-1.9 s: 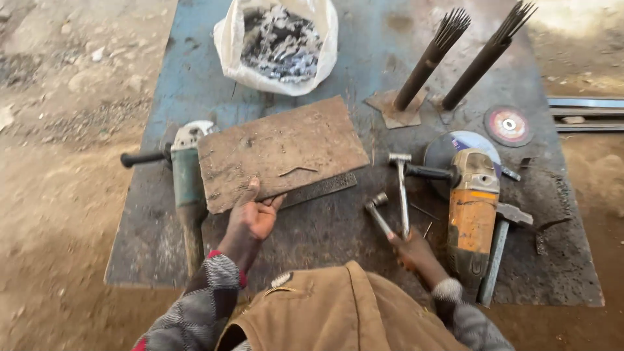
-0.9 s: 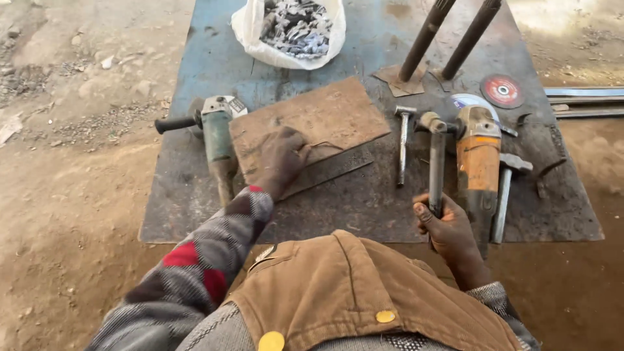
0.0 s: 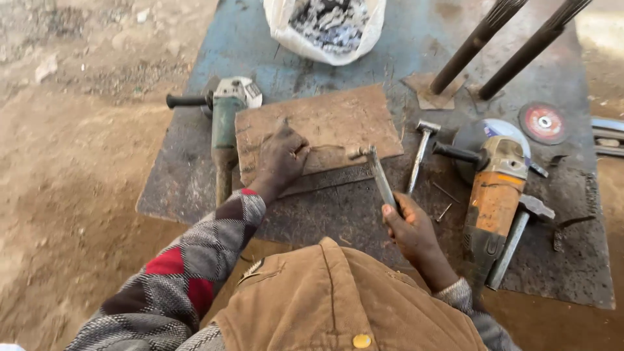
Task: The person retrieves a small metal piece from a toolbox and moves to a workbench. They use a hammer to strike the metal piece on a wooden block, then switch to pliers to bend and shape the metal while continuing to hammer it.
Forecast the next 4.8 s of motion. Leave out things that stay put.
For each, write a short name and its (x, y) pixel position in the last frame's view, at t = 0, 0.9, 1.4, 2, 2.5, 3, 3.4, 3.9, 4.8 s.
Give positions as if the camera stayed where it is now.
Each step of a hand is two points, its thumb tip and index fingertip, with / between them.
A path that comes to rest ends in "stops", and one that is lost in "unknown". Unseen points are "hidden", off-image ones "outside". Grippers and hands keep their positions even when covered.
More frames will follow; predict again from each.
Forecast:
small hammer with long metal handle: (383, 185) (365, 160) (382, 167) (381, 168) (367, 162) (375, 155) (371, 157) (407, 177) (385, 162)
left hand: (308, 149)/(306, 146) (311, 148)/(306, 148) (311, 150)/(306, 151) (320, 151)/(317, 148) (324, 147)/(315, 151) (324, 152)/(318, 152) (324, 153)/(318, 153) (321, 149)/(315, 150) (326, 153)/(319, 150)
right hand: (384, 206)/(382, 199) (379, 181)/(368, 156) (390, 189)/(386, 161) (387, 193)/(385, 162) (380, 181)/(372, 155) (383, 173)/(378, 144) (381, 182)/(375, 153) (407, 185)/(406, 171) (389, 183)/(391, 153)

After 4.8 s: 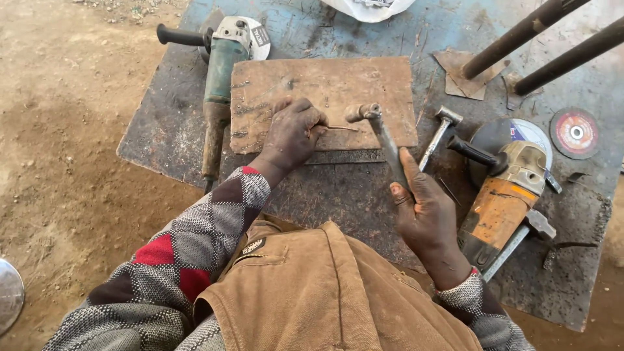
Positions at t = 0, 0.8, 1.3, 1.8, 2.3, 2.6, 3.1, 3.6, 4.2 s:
small hammer with long metal handle: (393, 158) (397, 153) (385, 160) (394, 158) (399, 162) (399, 167) (377, 153) (381, 150) (387, 150)
right hand: (392, 183)/(402, 149) (398, 181)/(403, 151) (395, 188)/(394, 154) (396, 185)/(405, 153) (396, 188)/(405, 156) (393, 194)/(405, 155) (381, 187)/(385, 148) (382, 183)/(387, 147) (384, 179)/(391, 143)

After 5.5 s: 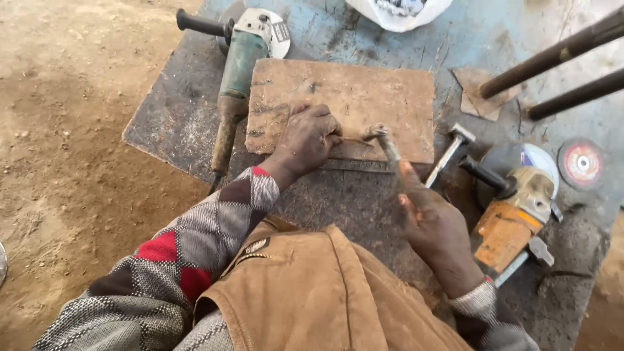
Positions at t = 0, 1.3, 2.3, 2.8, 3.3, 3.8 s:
small hammer with long metal handle: (399, 168) (409, 181) (409, 166) (406, 172) stops
right hand: (400, 197)/(402, 160) (408, 210)/(418, 173) (405, 196)/(419, 163) (410, 202)/(418, 169) (403, 205)/(412, 171) (400, 199)/(408, 166)

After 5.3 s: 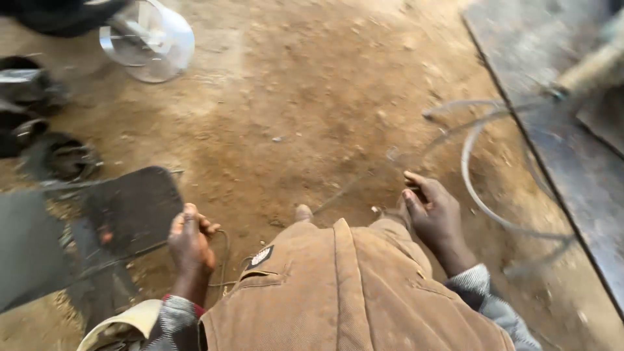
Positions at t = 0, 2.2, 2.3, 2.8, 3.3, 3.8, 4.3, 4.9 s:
left hand: (190, 208)/(198, 219) outside outside outside outside outside outside outside

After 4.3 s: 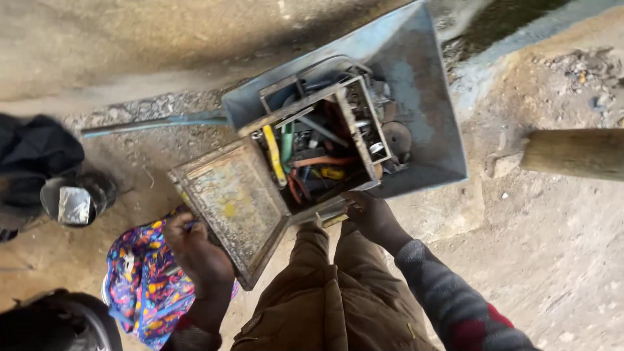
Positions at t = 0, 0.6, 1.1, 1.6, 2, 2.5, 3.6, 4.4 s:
hinged metal toolbox lid: (232, 207) (231, 203) (231, 202) (233, 201) (287, 179) (251, 218) hidden hidden
orange-handled pliers: (295, 185) (287, 176) (327, 164) (374, 191) (384, 234) (286, 282) outside outside
left hand: (203, 227)/(197, 217) (217, 206)/(201, 196) (221, 205)/(209, 200) (230, 204)/(217, 202) (298, 178)/(269, 164) (288, 282)/(303, 253) outside outside
right hand: (347, 209)/(344, 195) (289, 189)/(301, 183) (332, 190)/(337, 185) (368, 199)/(378, 221) (378, 242)/(391, 263) (298, 303)/(320, 277) outside outside

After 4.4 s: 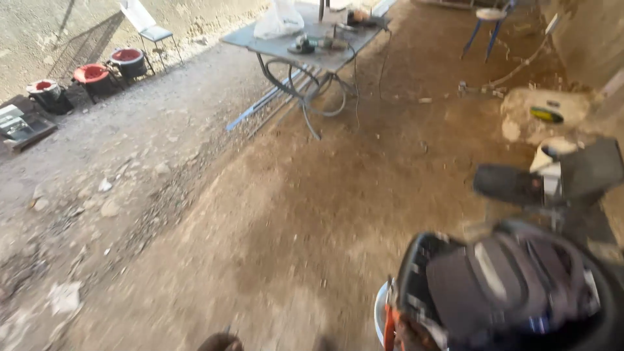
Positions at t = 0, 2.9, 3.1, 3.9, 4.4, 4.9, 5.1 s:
orange-handled pliers: (390, 317) (416, 22) (407, 8) (375, 1) (360, 13) stops
left hand: (243, 331)/(244, 330) (344, 20)/(344, 22) stops
right hand: (399, 321)/(394, 312) (417, 22)/(414, 25) (410, 10)/(406, 11) (378, 2)/(375, 4) (364, 13)/(360, 17) stops

